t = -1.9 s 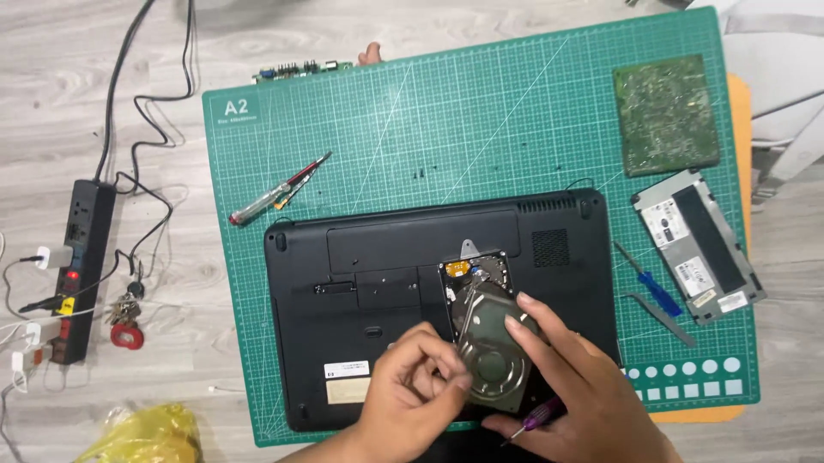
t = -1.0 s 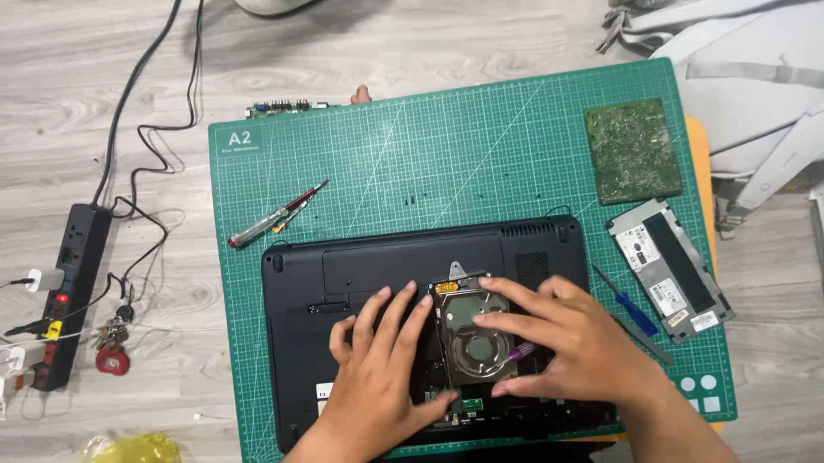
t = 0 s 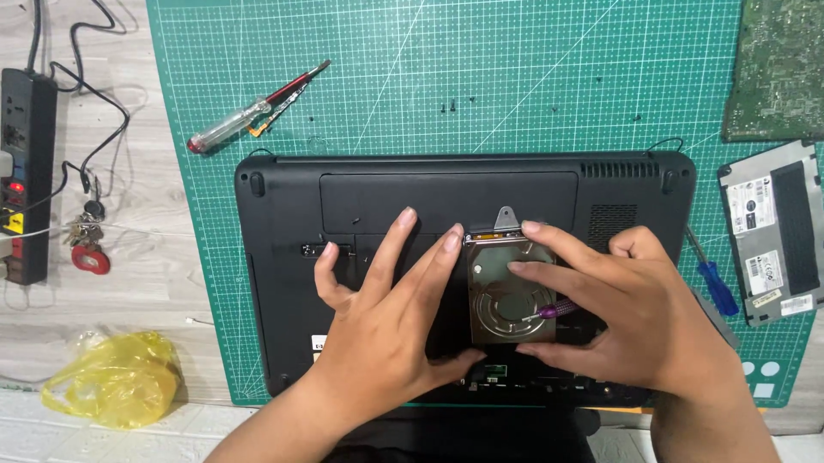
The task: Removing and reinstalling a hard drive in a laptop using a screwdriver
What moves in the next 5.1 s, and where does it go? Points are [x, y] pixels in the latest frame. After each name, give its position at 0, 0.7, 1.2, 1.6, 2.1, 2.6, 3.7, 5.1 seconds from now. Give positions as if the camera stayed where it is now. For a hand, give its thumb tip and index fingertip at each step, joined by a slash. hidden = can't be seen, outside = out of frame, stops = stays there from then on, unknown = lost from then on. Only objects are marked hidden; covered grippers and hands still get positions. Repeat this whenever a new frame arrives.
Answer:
purple precision screwdriver: [556, 310] [550, 311] [543, 313] [547, 313] [542, 316] [590, 328] hidden [607, 288]
left hand: [477, 342]/[451, 238] [480, 333]/[460, 239] [480, 332]/[473, 253] [479, 336]/[482, 274] [476, 337]/[480, 270] [478, 342]/[474, 268] [374, 274]/[365, 257] [498, 301]/[500, 286]
right hand: [529, 348]/[524, 271] [526, 357]/[516, 271] [528, 328]/[515, 274] [522, 331]/[513, 265] [518, 319]/[511, 266] [543, 364]/[544, 264] [678, 299]/[659, 278] [598, 303]/[589, 262]

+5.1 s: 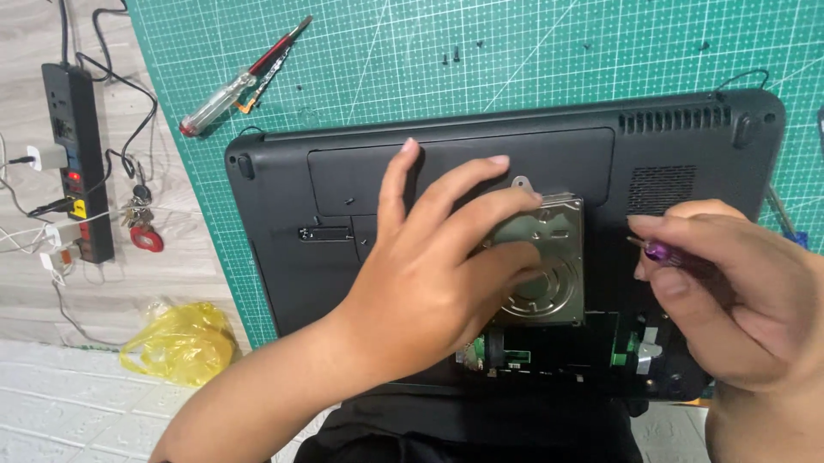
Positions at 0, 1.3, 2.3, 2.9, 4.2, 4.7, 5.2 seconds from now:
purple precision screwdriver: [669, 256] [592, 274] [589, 269] [588, 273] [607, 270] [649, 274] [712, 280]
left hand: [525, 274]/[528, 257] [504, 326]/[499, 254] [504, 322]/[498, 254] [504, 323]/[498, 256] [504, 324]/[501, 256] [501, 333]/[501, 261] [503, 346]/[511, 268]
right hand: [658, 274]/[647, 224] [606, 289]/[606, 267] [602, 284]/[602, 262] [601, 293]/[600, 265] [607, 280]/[610, 257] [805, 378]/[813, 342] [654, 286]/[734, 241]

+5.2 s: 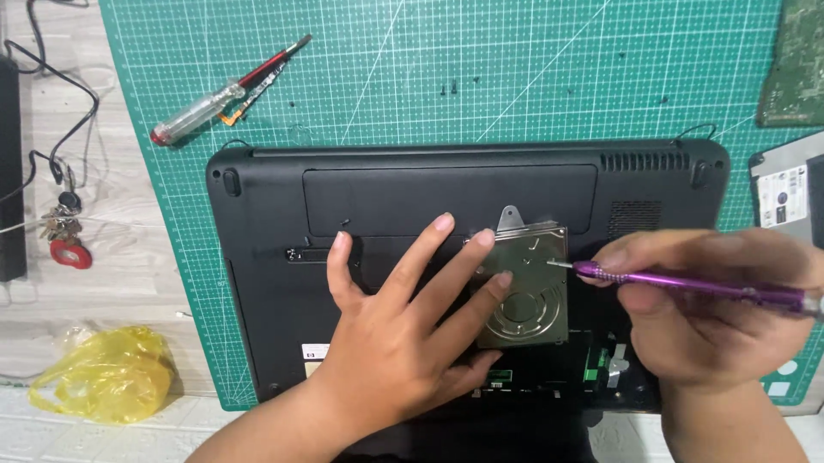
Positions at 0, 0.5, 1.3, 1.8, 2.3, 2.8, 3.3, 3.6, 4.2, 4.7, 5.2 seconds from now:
purple precision screwdriver: [682, 284] [661, 299] [650, 310] [632, 334] [650, 327] [649, 330] [650, 330] [647, 334] [638, 337] [599, 338] [644, 360]
left hand: [493, 349]/[504, 274] [494, 342]/[504, 272] [492, 343]/[504, 270] [494, 344]/[505, 271] [492, 343]/[505, 271] [495, 343]/[505, 271] [495, 343]/[506, 272] [496, 344]/[506, 271] [496, 344]/[506, 271] [500, 353]/[511, 275] [659, 440]/[750, 413]
right hand: [632, 290]/[701, 251] [597, 293]/[740, 273] [583, 314]/[632, 285] [623, 329]/[598, 316] [663, 332]/[600, 301] [685, 341]/[595, 299] [663, 338]/[595, 297] [676, 334]/[589, 303] [599, 320]/[597, 298] [542, 333]/[587, 306] [586, 369]/[615, 301]

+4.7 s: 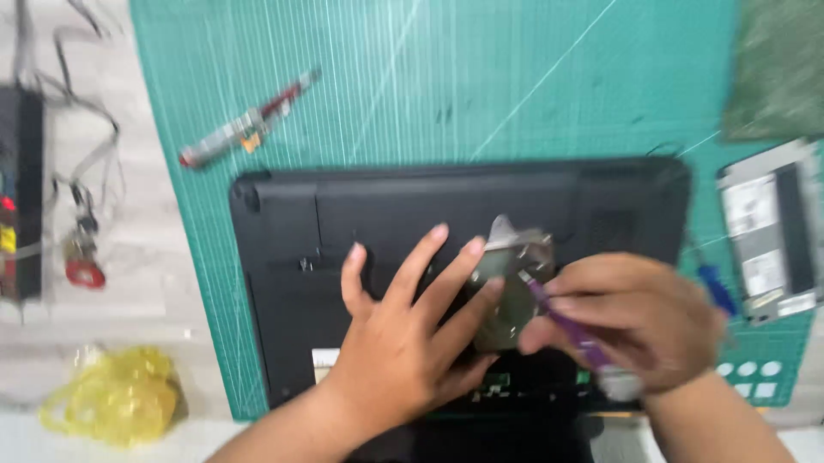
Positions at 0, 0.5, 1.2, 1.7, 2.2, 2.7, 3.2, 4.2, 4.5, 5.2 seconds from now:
purple precision screwdriver: [575, 334] [600, 338] [598, 350] [597, 357] [592, 354] [582, 366] [580, 353] [592, 320] [600, 322] [507, 363]
left hand: [488, 354]/[496, 280] [612, 402]/[667, 361] [625, 440]/[677, 457] [600, 418]/[658, 454] [590, 401]/[664, 425] [585, 388]/[668, 418] [591, 399]/[621, 414] [532, 381]/[577, 216] [498, 370]/[557, 218] [316, 332]/[301, 306]
right hand: [526, 333]/[563, 305] [558, 353]/[581, 294] [563, 333]/[561, 313] [563, 320]/[579, 309] [561, 319]/[575, 299] [559, 331]/[583, 329] [574, 321]/[561, 320] [563, 306]/[567, 297] [563, 298]/[566, 298] [493, 370]/[484, 366]

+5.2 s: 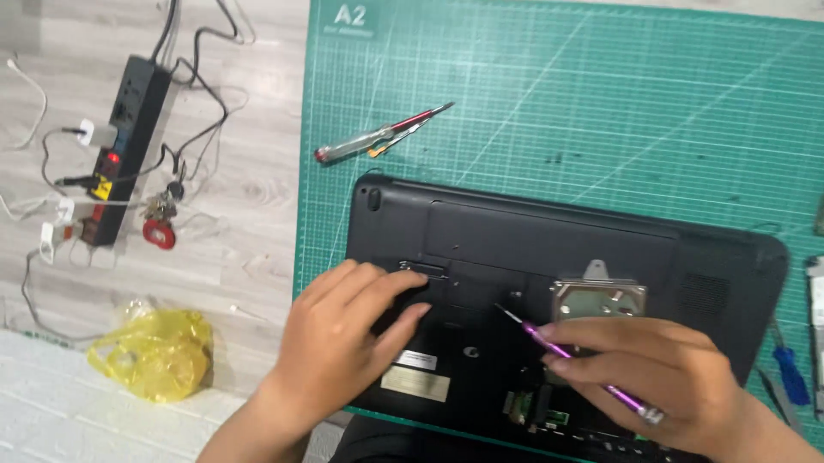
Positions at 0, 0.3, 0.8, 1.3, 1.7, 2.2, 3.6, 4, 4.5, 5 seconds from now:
purple precision screwdriver: [582, 368] [522, 346] [509, 341] [473, 322] [471, 319] [477, 314] [491, 302] stops
left hand: [419, 306]/[419, 278] [429, 292]/[422, 276] [401, 293]/[397, 263] [369, 287]/[365, 272] [367, 288]/[365, 274] [367, 289]/[367, 275] [383, 297]/[388, 273] [385, 298]/[388, 273] [389, 295]/[389, 271] [398, 293]/[394, 263]
right hand: [565, 374]/[562, 367] [506, 350]/[502, 343] [499, 359]/[489, 343] [456, 339]/[456, 328] [453, 335]/[452, 324] [459, 327]/[461, 318] [478, 318]/[471, 306] [478, 321]/[473, 309] [470, 322]/[468, 311] [472, 319]/[467, 310]

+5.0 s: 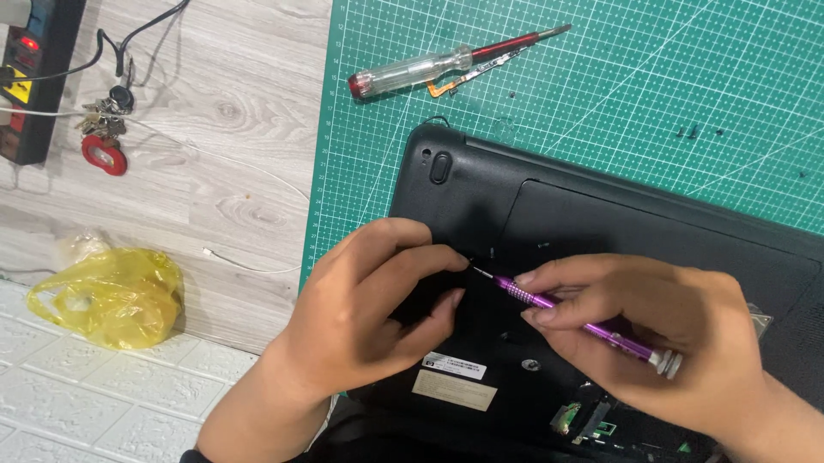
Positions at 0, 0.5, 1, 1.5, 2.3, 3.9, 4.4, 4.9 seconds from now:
purple precision screwdriver: [578, 322] [582, 315] [587, 312] [585, 318] [581, 319] [623, 306] [754, 387] [771, 380]
tiny screw: [469, 264] [469, 264] [469, 264] [469, 264] [469, 264] [479, 264] [670, 353] [703, 340]
left hand: [451, 296]/[455, 261] [452, 294]/[457, 262] [454, 294]/[457, 265] [456, 294]/[457, 264] [457, 294]/[455, 261] [463, 292]/[465, 263] [455, 285]/[453, 286] [572, 338]/[585, 332]
right hand: [550, 341]/[549, 332] [557, 335]/[559, 324] [561, 331]/[566, 319] [557, 338]/[559, 324] [550, 336]/[553, 326] [579, 320]/[604, 306] [778, 371]/[751, 375] [809, 380]/[815, 360]

